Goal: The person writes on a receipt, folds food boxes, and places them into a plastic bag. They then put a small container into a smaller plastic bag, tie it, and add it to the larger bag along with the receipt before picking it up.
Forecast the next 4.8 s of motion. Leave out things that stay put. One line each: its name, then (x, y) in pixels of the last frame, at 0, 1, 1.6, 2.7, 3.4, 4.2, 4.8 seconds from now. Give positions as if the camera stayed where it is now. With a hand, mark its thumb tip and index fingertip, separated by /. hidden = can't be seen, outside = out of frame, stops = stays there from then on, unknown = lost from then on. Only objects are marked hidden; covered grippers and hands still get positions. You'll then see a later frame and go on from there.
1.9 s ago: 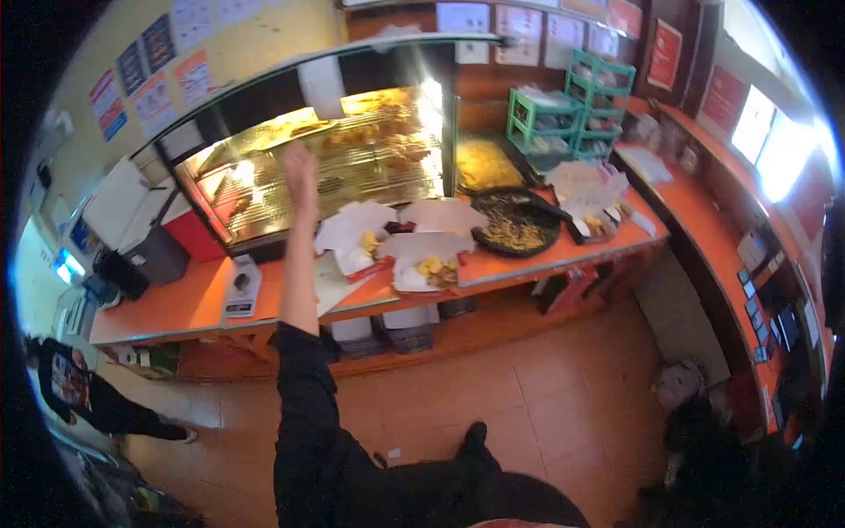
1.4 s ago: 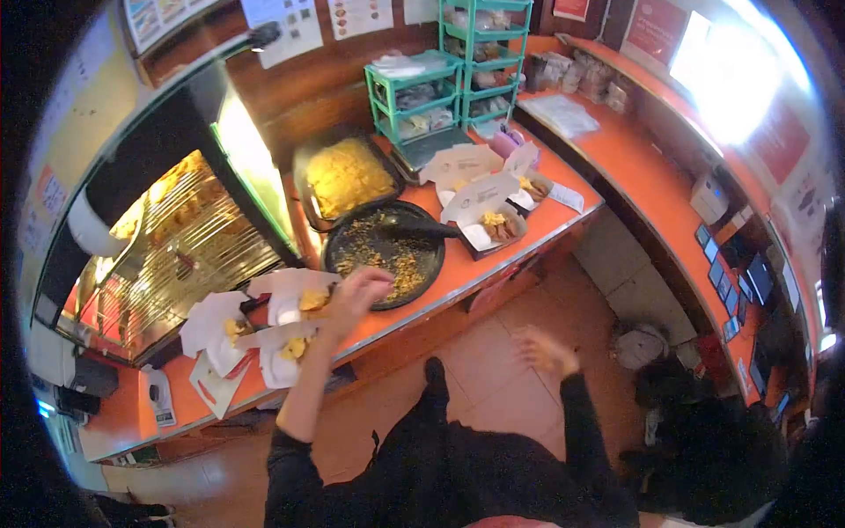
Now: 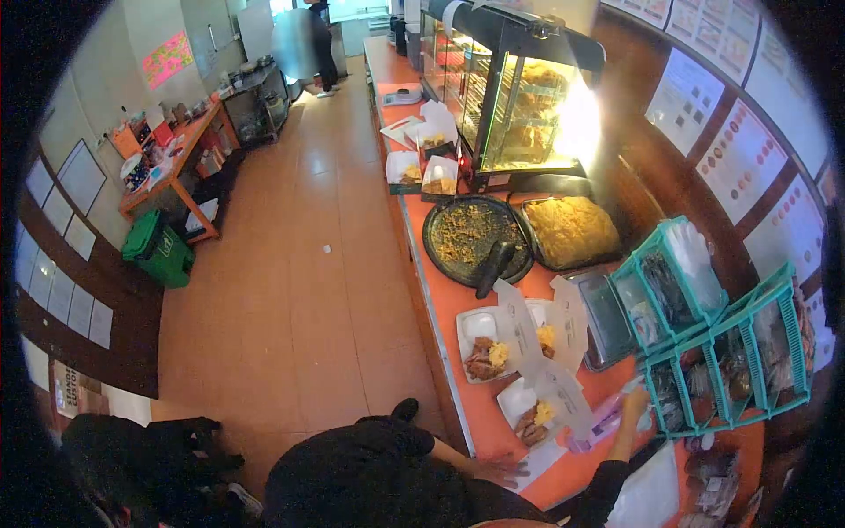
thin silver pen: hidden hidden (647, 462) (547, 495) (562, 471) (569, 476) (569, 476)
left hand: (506, 489)/(523, 484) (519, 498)/(544, 488) (522, 496)/(546, 477) (516, 497)/(537, 485) (506, 514)/(499, 527) (477, 301)/(462, 315) unknown
right hand: (631, 393)/(634, 393) (582, 473)/(600, 469) (643, 458)/(631, 458) (556, 485)/(556, 485) (566, 478)/(576, 479) (565, 517)/(564, 517) (596, 512)/(596, 510)

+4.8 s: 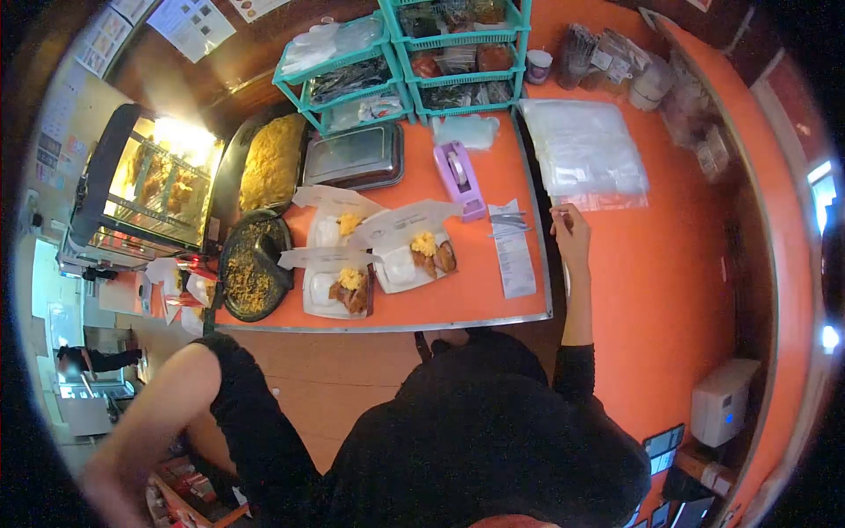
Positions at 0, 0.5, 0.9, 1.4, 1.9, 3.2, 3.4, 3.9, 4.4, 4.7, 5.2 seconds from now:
orange Mang Katsu food box: (413, 257) (413, 257) (413, 257) (413, 257) (413, 257) (437, 278) (440, 284) (437, 273) (441, 280) stops
dark sauce packet: hidden hidden hidden (424, 193) (387, 246) hidden hidden hidden hidden hidden hidden
right hand: (556, 212)/(553, 212) (510, 89)/(509, 78) (467, 77)/(474, 71) (426, 173)/(427, 173) (409, 206)/(407, 185) (471, 268)/(476, 264) (478, 267)/(476, 262) (462, 239)/(464, 223) (465, 245)/(460, 242) (464, 243)/(463, 240) (442, 267)/(446, 258)

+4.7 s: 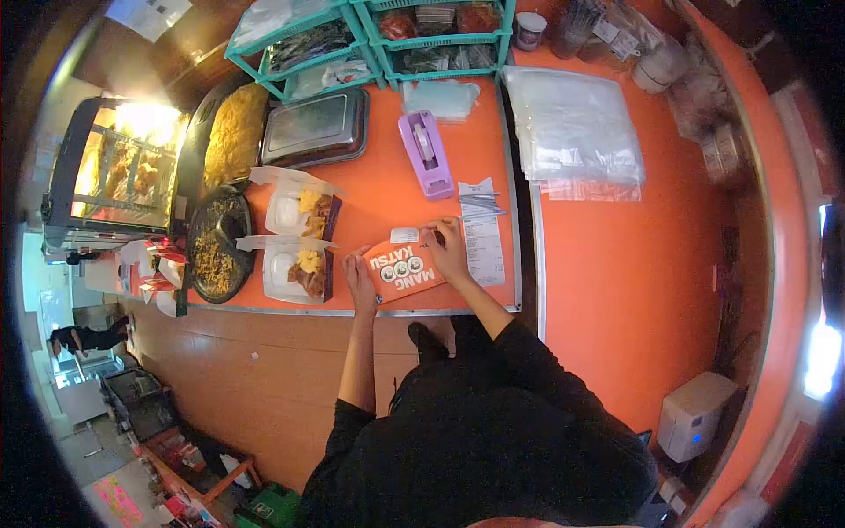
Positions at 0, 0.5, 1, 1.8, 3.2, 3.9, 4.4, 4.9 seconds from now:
orange Mang Katsu food box: (401, 268) (401, 270) (406, 269) (550, 249) (637, 251) stops
orange Mang Katsu food box: (296, 271) (296, 271) (296, 271) (297, 272) (326, 277) (325, 274) (322, 271) (315, 271)
dark red sauce packet: hidden hidden hidden hidden hidden hidden (439, 21) (350, 259)
left hand: (357, 257)/(366, 250) (359, 257)/(368, 261) (359, 258)/(369, 259) (308, 298)/(294, 304) (362, 255)/(356, 263) (362, 256)/(355, 262) (365, 264)/(360, 267) (375, 261)/(364, 246)
right hand: (425, 230)/(424, 226) (400, 255)/(406, 244) (398, 245)/(409, 242) (537, 259)/(568, 200) (376, 273)/(375, 268) (374, 244)/(379, 246) (439, 27)/(445, 12) (332, 234)/(322, 230)

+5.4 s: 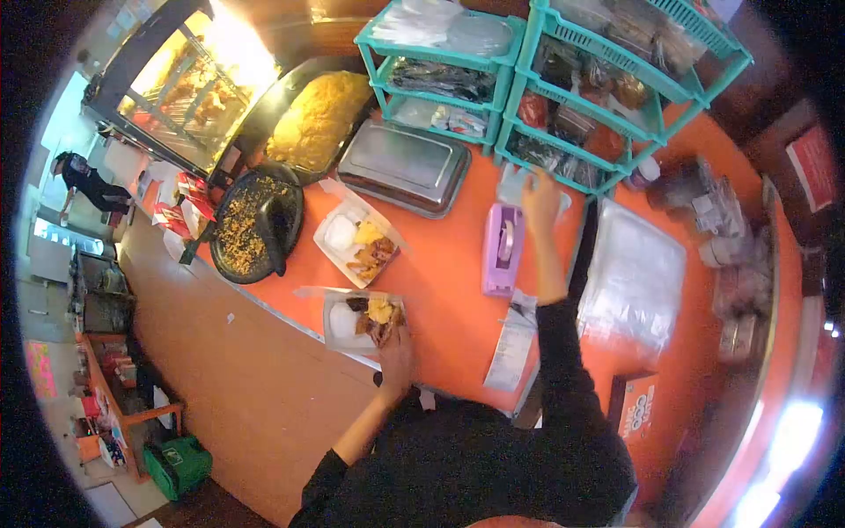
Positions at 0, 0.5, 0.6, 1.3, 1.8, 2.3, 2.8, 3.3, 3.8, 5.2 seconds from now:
orange Mang Katsu food box: (363, 321) (380, 321) (381, 320) (376, 324) (381, 319) (371, 315) (382, 362) (379, 333) (403, 326) (401, 332)
green sauce packet: hidden (559, 179) (559, 200) (375, 319) (365, 346) (365, 346) (365, 346) hidden hidden hidden
left hand: (410, 340)/(403, 325) (419, 348)/(412, 333) (418, 351)/(412, 337) (422, 350)/(416, 344) (423, 341)/(415, 331) (421, 325)/(414, 311) (411, 398)/(396, 381) (357, 364)/(345, 363) (374, 337)/(371, 340) (364, 320)/(356, 297)
right hand: (531, 173)/(535, 167) (557, 190)/(561, 183) (561, 207)/(565, 201) (393, 323)/(392, 316) (423, 322)/(428, 315) (400, 298)/(399, 276) (407, 401)/(400, 367) (394, 314)/(410, 291) (430, 325)/(446, 321) (427, 305)/(435, 286)

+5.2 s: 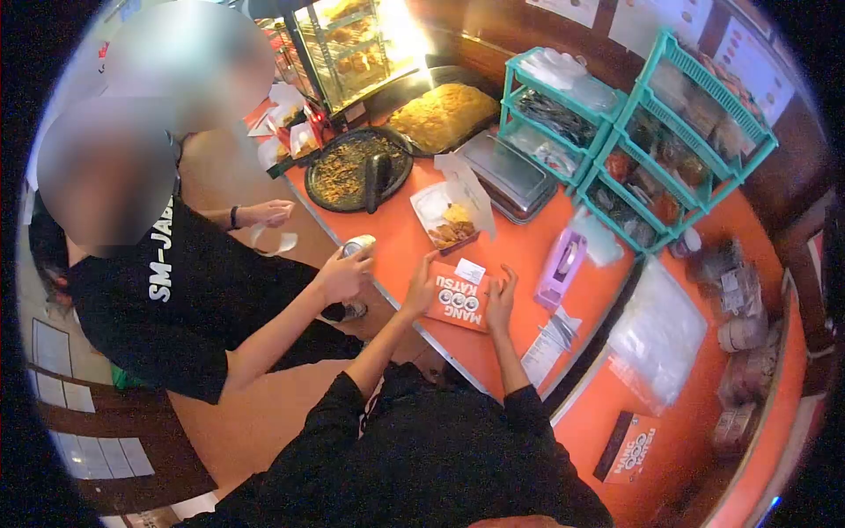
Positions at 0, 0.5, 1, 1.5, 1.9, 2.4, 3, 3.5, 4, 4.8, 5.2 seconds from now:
orange Mang Katsu food box: (459, 297) (459, 297) (456, 295) (460, 300) (460, 306) (468, 317) (642, 444) stops
orange Mang Katsu food box: (446, 215) (446, 215) (446, 215) (446, 215) (446, 215) (446, 215) (452, 225) (460, 245) stops
thin silver pen: (558, 335) (558, 335) (558, 335) (558, 335) (558, 335) (558, 335) (558, 335) (558, 335) (558, 333) (539, 356) (543, 343)
left hand: (432, 274)/(433, 253) (440, 261)/(443, 266) (437, 260)/(433, 270) (437, 260)/(433, 272) (437, 262)/(431, 276) (444, 265)/(459, 273) (466, 269)/(468, 256) (493, 267)/(488, 268) (518, 342)/(527, 323) (511, 378)/(533, 339) (511, 376)/(532, 332)
right hand: (493, 279)/(503, 269) (493, 281)/(495, 283) (474, 279)/(478, 273) (470, 281)/(470, 279) (476, 291)/(479, 288) (457, 334)/(466, 290) (624, 441)/(673, 426) (537, 380)/(537, 370) (558, 356)/(569, 341) (530, 355)/(531, 354) (544, 344)/(549, 349)

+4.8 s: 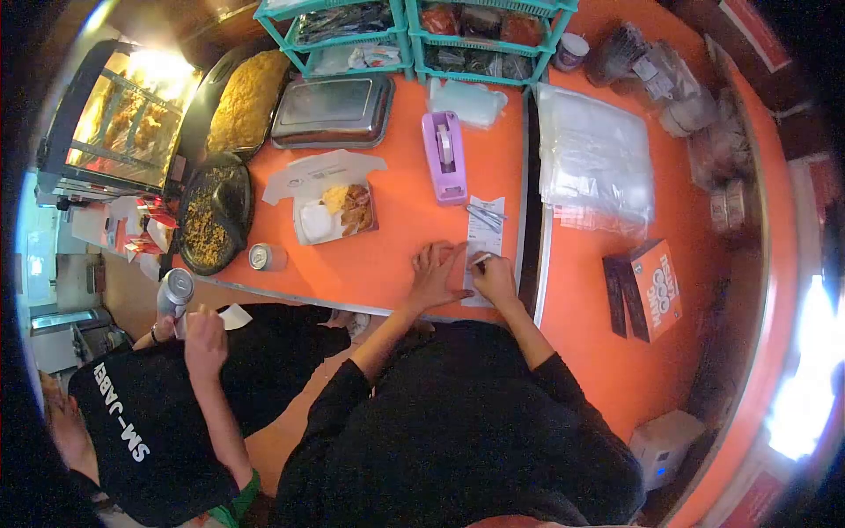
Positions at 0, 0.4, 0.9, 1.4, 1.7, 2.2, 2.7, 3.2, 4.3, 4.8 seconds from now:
orange Mang Katsu food box: (333, 210) (333, 210) (333, 210) (333, 210) (333, 210) (333, 210) (333, 210) (336, 214) (360, 235) (362, 248)
thin silver pen: (482, 259) (479, 242) (476, 242) (459, 232) stops
green sauce packet: hidden hidden hidden (481, 67) (469, 77) (405, 191) (300, 232) (332, 226) hidden hidden
brown sauce packet: hidden hidden hidden hidden hidden outside (317, 167) (318, 189) hidden hidden
left hand: (470, 297)/(464, 248) (469, 294)/(459, 241) (472, 293)/(466, 244) (464, 276)/(448, 236) (444, 167)/(435, 142) (415, 181)/(403, 169) (306, 223)/(298, 231) (345, 230)/(319, 221) (348, 262)/(335, 265) (325, 272)/(335, 270)
right hand: (471, 264)/(473, 262) (480, 243)/(488, 243) (473, 242)/(480, 243) (475, 72)/(481, 67) (480, 66)/(476, 73) outside (315, 173)/(317, 163) (336, 186)/(329, 168) (373, 227)/(397, 207) (405, 242)/(407, 225)

